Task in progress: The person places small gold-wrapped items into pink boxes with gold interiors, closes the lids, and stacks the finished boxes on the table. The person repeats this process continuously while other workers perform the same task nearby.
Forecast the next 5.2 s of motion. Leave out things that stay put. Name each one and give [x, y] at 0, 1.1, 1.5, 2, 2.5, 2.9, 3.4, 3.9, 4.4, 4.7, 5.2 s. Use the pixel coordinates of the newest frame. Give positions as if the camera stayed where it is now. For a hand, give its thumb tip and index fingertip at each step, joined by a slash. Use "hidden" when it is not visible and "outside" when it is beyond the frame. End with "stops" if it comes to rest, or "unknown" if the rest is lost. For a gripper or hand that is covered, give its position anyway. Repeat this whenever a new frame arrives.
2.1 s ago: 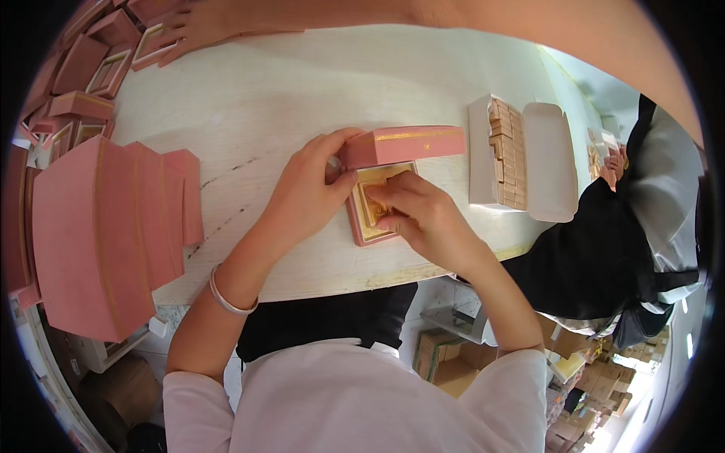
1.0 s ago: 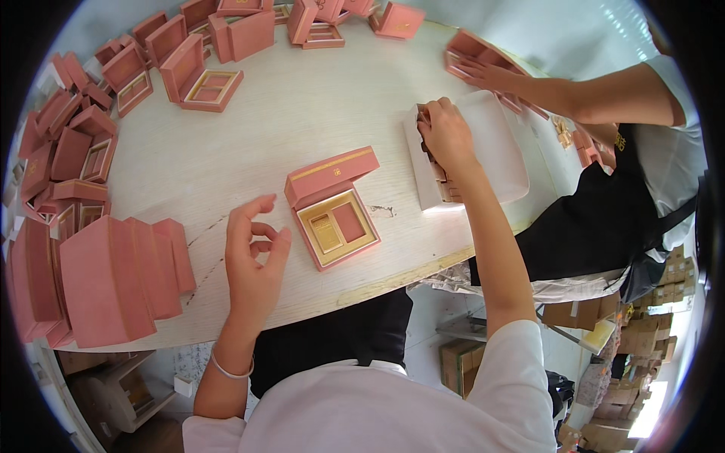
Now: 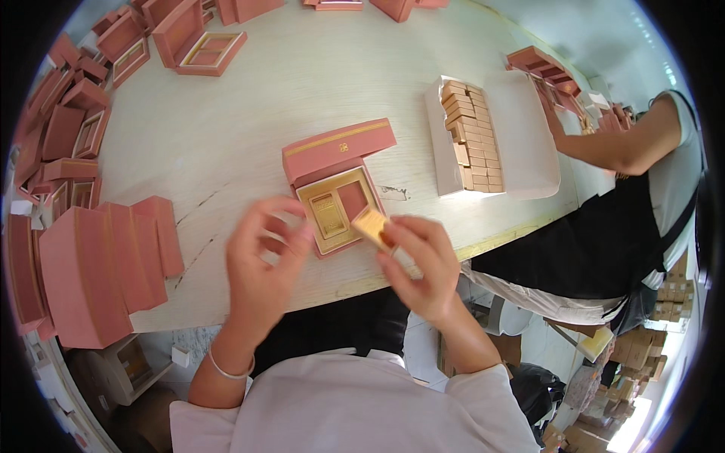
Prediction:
pink gift box with gold interior: [338, 185] [337, 187] [334, 185] [322, 197] [344, 207] [343, 247] [40, 293] stops
pink gift box with gold interior: [198, 40] [198, 40] [198, 40] [198, 40] [198, 40] [198, 40] [198, 40] [198, 40] [288, 141] [342, 185] [342, 185]
small gold bar: [374, 228] [355, 204] [356, 203] hidden hidden hidden hidden hidden hidden hidden hidden
left hand: [313, 232]/[294, 196] [330, 253]/[283, 166] [327, 252]/[282, 167] [323, 248]/[266, 165] [333, 259]/[299, 175] [368, 324]/[231, 206] unknown
right hand: [380, 255]/[386, 227] [366, 222]/[376, 204] [358, 220]/[367, 204] [324, 163]/[315, 139] [355, 265]/[355, 212] [330, 301]/[346, 234] [283, 315]/[266, 201] [222, 110]/[213, 71] [285, 218]/[287, 196] [467, 142]/[468, 134] [475, 122]/[478, 101]

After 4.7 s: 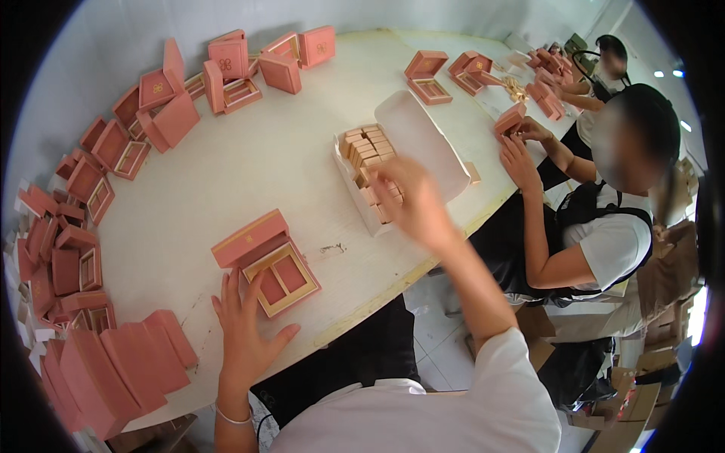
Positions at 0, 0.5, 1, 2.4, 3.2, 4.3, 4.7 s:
pink gift box with gold interior: [266, 263] [266, 263] [266, 263] [295, 262] [299, 260] [277, 260] [277, 260]
small gold bar: hidden [371, 148] [296, 326] [286, 289] stops
left hand: [293, 328]/[259, 276] [308, 314]/[271, 275] [287, 332]/[281, 295] [313, 310]/[243, 256] [317, 309]/[255, 256] [318, 321]/[298, 291] [299, 315]/[299, 290]
right hand: [374, 183]/[373, 176] [380, 160]/[377, 139] [326, 335]/[313, 324] [312, 305]/[300, 292] [308, 299]/[307, 290] [350, 270]/[321, 285] [332, 322]/[318, 274]

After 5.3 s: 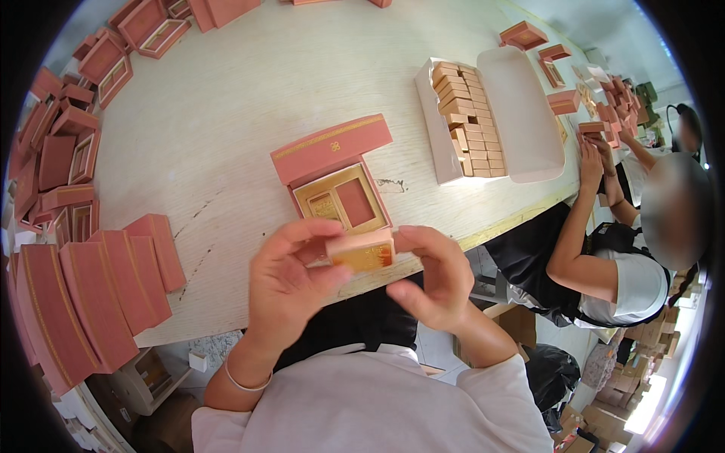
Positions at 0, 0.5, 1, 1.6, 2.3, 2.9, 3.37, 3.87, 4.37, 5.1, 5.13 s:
pink gift box with gold interior: [333, 178] [333, 178] [334, 187] [333, 188] [336, 190] [340, 189] [344, 209] [247, 210] [194, 235] [191, 220] [191, 220]
small gold bar: [361, 251] [375, 261] [359, 208] [360, 203] [360, 202] [363, 200] hidden hidden hidden hidden hidden
left hand: [346, 275]/[341, 229] [370, 287]/[359, 272] [341, 255]/[275, 162] [343, 251]/[281, 166] [341, 249]/[281, 162] [342, 256]/[279, 163] [346, 256]/[283, 169] [316, 312]/[320, 296] [255, 289]/[248, 276] [267, 286]/[254, 270] [267, 289]/[254, 273]
right hand: [390, 277]/[396, 230] [369, 292]/[378, 231] [366, 239]/[361, 199] [368, 231]/[354, 196] [373, 217]/[351, 190] [355, 138]/[356, 98] [342, 282]/[355, 209] [265, 184]/[267, 165] [246, 178]/[259, 127] outside outside

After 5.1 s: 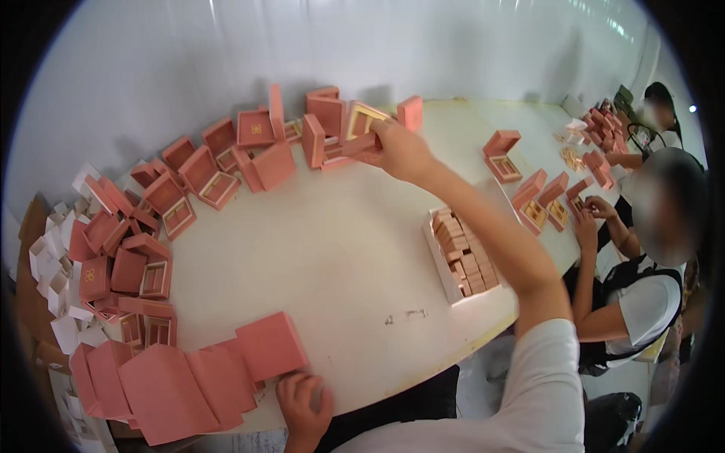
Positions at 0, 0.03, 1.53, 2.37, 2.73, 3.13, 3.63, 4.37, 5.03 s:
pink gift box with gold interior: [365, 131] [356, 143] [397, 315] [397, 315] [397, 315] [394, 317] [398, 324] stops
small gold bar: hidden hidden hidden [407, 358] [405, 358] [398, 345] [393, 348] stops
left hand: [327, 391]/[317, 380] [328, 393]/[317, 382] [389, 370]/[388, 359] [386, 362]/[389, 343] [384, 350]/[387, 345] [397, 363]/[349, 300] [400, 373]/[358, 323] stops
right hand: [375, 149]/[377, 143] [384, 160]/[381, 155] [459, 245]/[458, 238] [428, 363]/[419, 354] [408, 376]/[412, 347] [402, 360]/[402, 337] [401, 368]/[398, 347] [408, 360]/[409, 344] [445, 210]/[442, 206]

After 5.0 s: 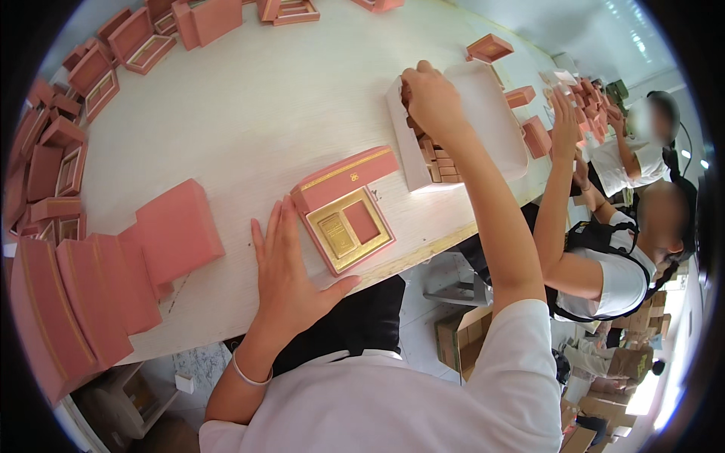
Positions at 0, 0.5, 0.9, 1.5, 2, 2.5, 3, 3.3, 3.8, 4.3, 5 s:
pink gift box with gold interior: [344, 211] [349, 194] [349, 194] [342, 209] [344, 211] [343, 211] [340, 212] [340, 217] [337, 246] [178, 220] [171, 230]
small gold bar: hidden [392, 255] [376, 250] [363, 223] [359, 223] [358, 223] [358, 220] hidden hidden hidden hidden
left hand: [345, 274]/[290, 202] [370, 274]/[358, 222] [349, 246]/[349, 213] [349, 277]/[284, 202] [343, 271]/[295, 203] [341, 273]/[297, 204] [338, 273]/[291, 202] [349, 270]/[290, 199] [368, 297]/[251, 209] [228, 280]/[195, 239] [290, 302]/[300, 292]
right hand: [414, 88]/[411, 84] [410, 249]/[408, 233] [388, 287]/[396, 238] [368, 247]/[373, 222] [373, 249]/[361, 223] [371, 237]/[362, 222] [394, 190]/[395, 172] [367, 241]/[351, 201] [344, 282]/[367, 231] [204, 240]/[222, 187] [319, 50]/[327, 25]

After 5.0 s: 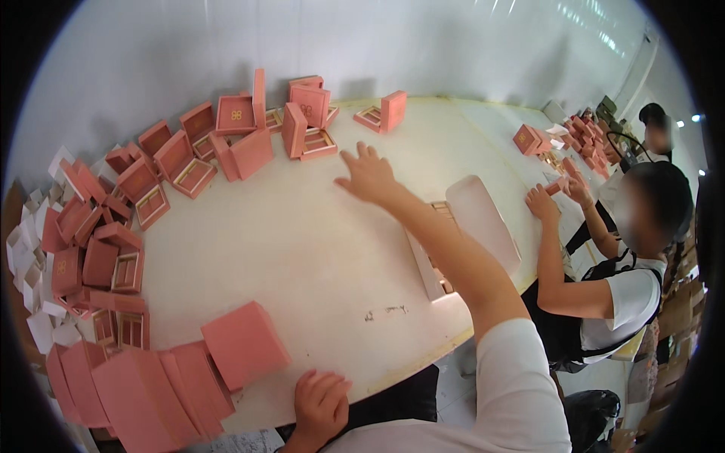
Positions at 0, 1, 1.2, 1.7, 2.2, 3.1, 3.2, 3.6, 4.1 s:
pink gift box with gold interior: [383, 112] [330, 287] [358, 335] [350, 319] [355, 318] [355, 318] [355, 318] [358, 322] [362, 323]
small gold bar: hidden hidden hidden hidden [425, 327] [377, 367] [376, 357] [358, 345] [358, 340]
left hand: [340, 395]/[348, 387] [335, 394]/[329, 382] [347, 375]/[334, 344] [359, 365]/[344, 334] [383, 386]/[366, 350] [382, 388]/[373, 378] [371, 384]/[361, 365] [357, 368]/[316, 317] [366, 366]/[320, 318]
right hand: [343, 182]/[345, 157] [368, 310]/[370, 304] [399, 346]/[391, 338] [423, 228]/[423, 225] [444, 310]/[436, 306] [379, 388]/[373, 349] [376, 379]/[373, 341] [368, 363]/[361, 335] [370, 356]/[359, 338]

